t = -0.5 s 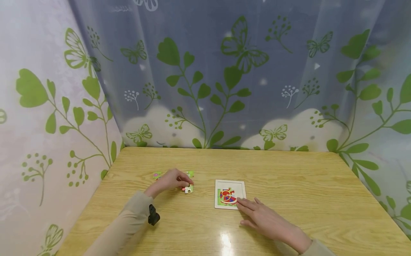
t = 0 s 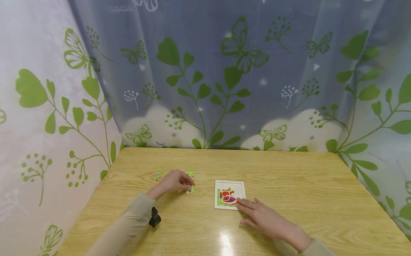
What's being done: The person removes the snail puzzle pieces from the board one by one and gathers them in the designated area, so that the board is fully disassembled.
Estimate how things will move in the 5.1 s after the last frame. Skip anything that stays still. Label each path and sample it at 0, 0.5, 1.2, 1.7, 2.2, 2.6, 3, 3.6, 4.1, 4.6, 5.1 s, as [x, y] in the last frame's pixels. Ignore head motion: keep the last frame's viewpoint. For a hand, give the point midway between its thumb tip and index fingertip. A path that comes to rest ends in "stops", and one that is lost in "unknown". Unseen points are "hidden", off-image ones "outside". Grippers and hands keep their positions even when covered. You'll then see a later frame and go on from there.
red and yellow puzzle piece: [230, 193] [230, 193] [230, 193] [230, 193] [230, 193] [231, 194] [230, 192] [231, 193] [231, 194] [229, 191] [217, 190]
left hand: [193, 184] [195, 171] [218, 173] [230, 181] [231, 184] [228, 186] [228, 187] [231, 186] [232, 185] [229, 183] [217, 180]

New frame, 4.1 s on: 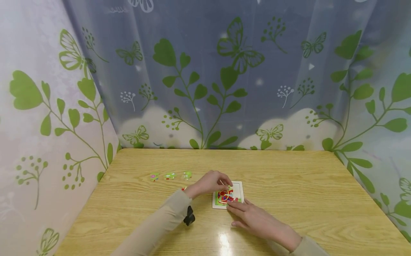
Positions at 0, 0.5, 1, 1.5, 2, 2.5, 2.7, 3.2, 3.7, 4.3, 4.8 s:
red and yellow puzzle piece: [229, 193] [226, 191] [214, 190] [193, 187] [174, 189] [169, 191] stops
left hand: [229, 185] [227, 183] [215, 180] [194, 177] [177, 178] [172, 182] [172, 182] [178, 170] [195, 170] [217, 177] [221, 183]

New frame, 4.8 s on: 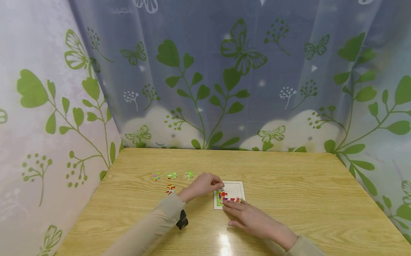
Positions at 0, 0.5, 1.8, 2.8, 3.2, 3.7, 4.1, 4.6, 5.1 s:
red puzzle piece with green edge: [222, 194] [222, 194] [221, 192] [183, 186] [165, 188] [155, 188] stops
left hand: [222, 183] [224, 184] [219, 186] [183, 178] [166, 180] [157, 182] [158, 184] [161, 172] [182, 168]

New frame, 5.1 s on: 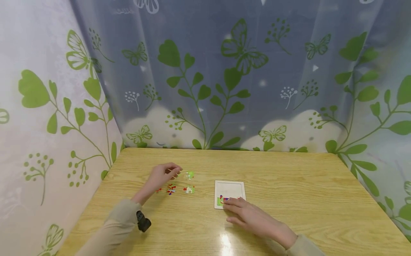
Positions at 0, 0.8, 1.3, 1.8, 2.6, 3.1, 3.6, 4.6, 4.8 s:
green, red and pink corner puzzle piece: [238, 201] [238, 201] [238, 201] [238, 201] [239, 202] [240, 201] [240, 201] [213, 190] [203, 191]
left hand: [183, 167] [220, 174] [234, 190] [237, 196] [236, 196] [238, 193] [240, 193] [213, 182] [203, 183]
right hand: [224, 208] [243, 205] stops

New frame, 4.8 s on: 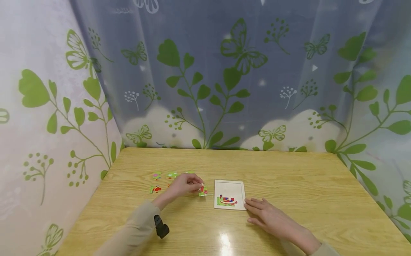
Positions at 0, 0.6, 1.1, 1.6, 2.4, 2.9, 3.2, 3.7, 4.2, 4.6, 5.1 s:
green, red and pink corner puzzle piece: [202, 191] [189, 203] stops
red and purple striped puzzle piece: [229, 201] [229, 201] [229, 201] [229, 201] [229, 201] [229, 201] [230, 201] [230, 201] [231, 201] [229, 200] [209, 196]
left hand: [203, 182] [192, 194] [192, 194] [205, 185] [229, 193] [229, 198] [229, 198] [229, 197] [232, 194] [229, 192] [211, 189]

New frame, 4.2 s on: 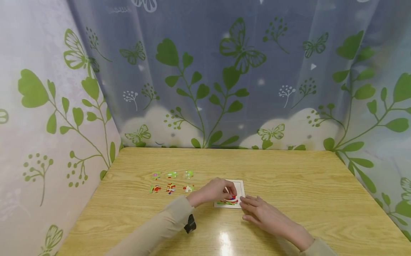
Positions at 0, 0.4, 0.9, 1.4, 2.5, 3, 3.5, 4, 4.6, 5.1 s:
red and purple striped puzzle piece: [231, 200] [228, 199] [209, 195] [184, 198] [170, 204] stops
left hand: [232, 193] [229, 191] [211, 188] [187, 190] [175, 196] [190, 181] [213, 177] [223, 193] [223, 196] [224, 196]

